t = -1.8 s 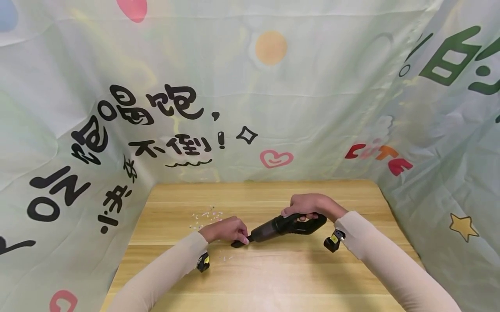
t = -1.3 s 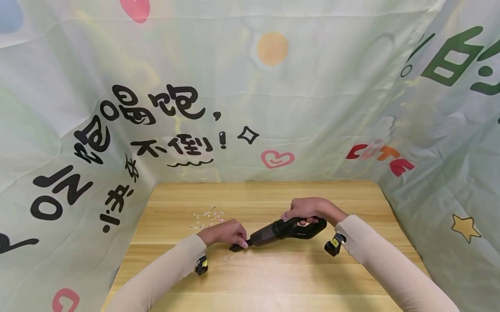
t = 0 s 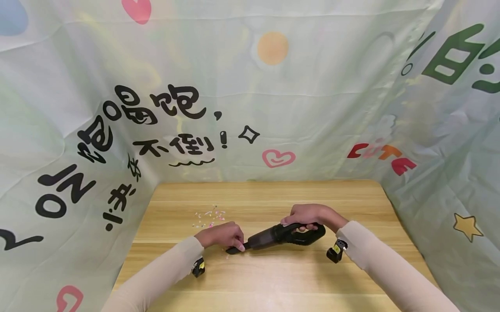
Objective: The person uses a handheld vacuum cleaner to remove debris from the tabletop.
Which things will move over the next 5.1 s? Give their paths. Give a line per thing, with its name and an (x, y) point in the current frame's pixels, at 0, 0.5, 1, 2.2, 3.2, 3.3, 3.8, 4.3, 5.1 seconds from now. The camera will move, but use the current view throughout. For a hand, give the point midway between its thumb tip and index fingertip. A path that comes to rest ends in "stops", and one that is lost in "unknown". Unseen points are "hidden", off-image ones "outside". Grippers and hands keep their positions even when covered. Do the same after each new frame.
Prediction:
black handheld vacuum cleaner: (277, 234) (274, 236) (272, 234) (272, 228) (272, 220) (272, 220) (272, 217) (271, 214) (268, 212)
left hand: (247, 252) (243, 254) (240, 250) (243, 239) (243, 230) (244, 229) (244, 225) (244, 222) (241, 220)
right hand: (294, 230) (291, 232) (289, 229) (289, 224) (289, 218) (289, 217) (288, 215) (287, 213) (284, 210)

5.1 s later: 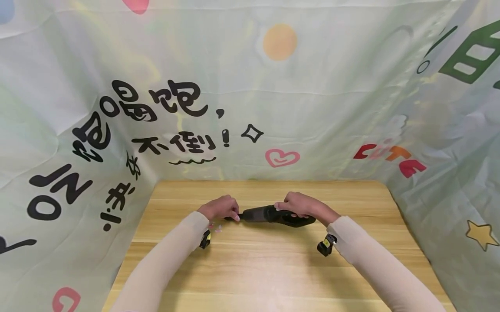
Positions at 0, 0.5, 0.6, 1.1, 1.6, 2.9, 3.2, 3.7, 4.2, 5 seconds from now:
black handheld vacuum cleaner: (270, 214) (267, 213) (266, 213) (263, 210) (263, 208) (265, 210) (261, 208) (258, 206) (255, 203) (251, 199)
left hand: (243, 221) (240, 220) (239, 220) (236, 217) (238, 213) (238, 217) (235, 216) (233, 212) (231, 210) (228, 205)
right hand: (287, 213) (284, 212) (283, 212) (278, 210) (278, 208) (281, 208) (278, 206) (274, 203) (271, 200) (265, 196)

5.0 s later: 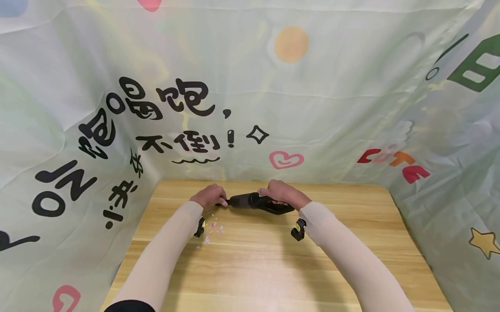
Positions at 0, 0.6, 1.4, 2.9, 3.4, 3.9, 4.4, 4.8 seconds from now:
black handheld vacuum cleaner: (254, 200) (250, 197) (248, 196) (243, 197) (234, 196) (228, 194) (223, 193) (222, 194)
left hand: (231, 205) (229, 204) (227, 208) (221, 209) (214, 210) (208, 209) stops
right hand: (269, 197) (264, 192) (262, 189) (258, 189) (247, 187) (239, 185) (233, 185) (230, 183)

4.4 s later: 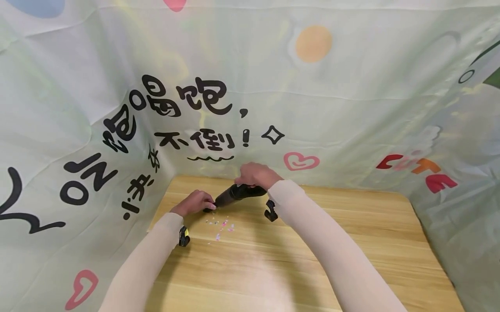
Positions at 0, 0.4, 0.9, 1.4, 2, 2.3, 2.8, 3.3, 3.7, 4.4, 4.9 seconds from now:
black handheld vacuum cleaner: (236, 192) (234, 192) (232, 188) (231, 186) (233, 187) (239, 187) (249, 186) (253, 184) (256, 184) (257, 189) (252, 192)
left hand: (218, 208) (218, 209) (216, 203) (215, 199) (218, 200) (224, 199) (233, 198) (237, 197) (240, 197) (238, 204) (234, 206)
right hand: (247, 184) (244, 182) (241, 180) (238, 178) (241, 178) (249, 176) (261, 176) (263, 175) (265, 176) (267, 182) (263, 184)

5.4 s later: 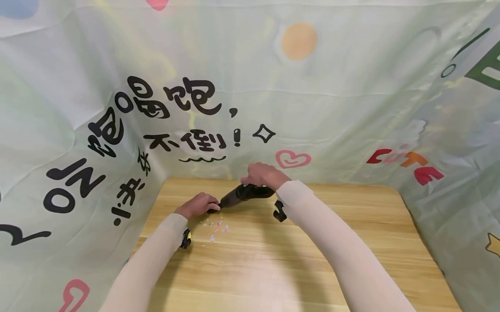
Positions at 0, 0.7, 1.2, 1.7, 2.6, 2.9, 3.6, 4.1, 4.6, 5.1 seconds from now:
black handheld vacuum cleaner: (242, 192) (237, 196) (235, 197) (232, 198) (237, 199) (242, 198) (250, 195) (262, 201) (273, 210) (276, 218)
left hand: (223, 209) (219, 212) (217, 215) (215, 217) (221, 220) (226, 219) (232, 215) (240, 217) (246, 223) (246, 226)
right hand: (253, 183) (247, 186) (245, 187) (241, 188) (243, 187) (248, 186) (257, 185) (274, 193) (287, 202) (290, 214)

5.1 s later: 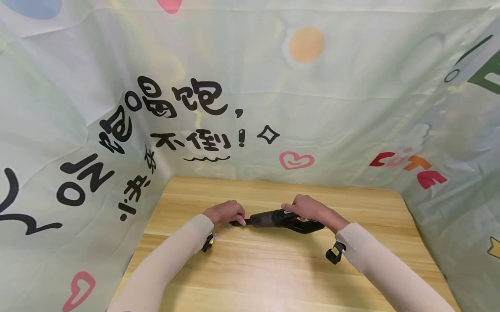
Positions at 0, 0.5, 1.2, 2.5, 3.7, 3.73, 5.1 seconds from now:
black handheld vacuum cleaner: (278, 218) (277, 221) (277, 227) (271, 220) (248, 192) (248, 192) (245, 195)
left hand: (248, 226) (246, 225) (245, 231) (241, 222) (226, 196) (226, 196) (224, 204)
right hand: (293, 215) (293, 218) (295, 223) (288, 216) (258, 185) stops

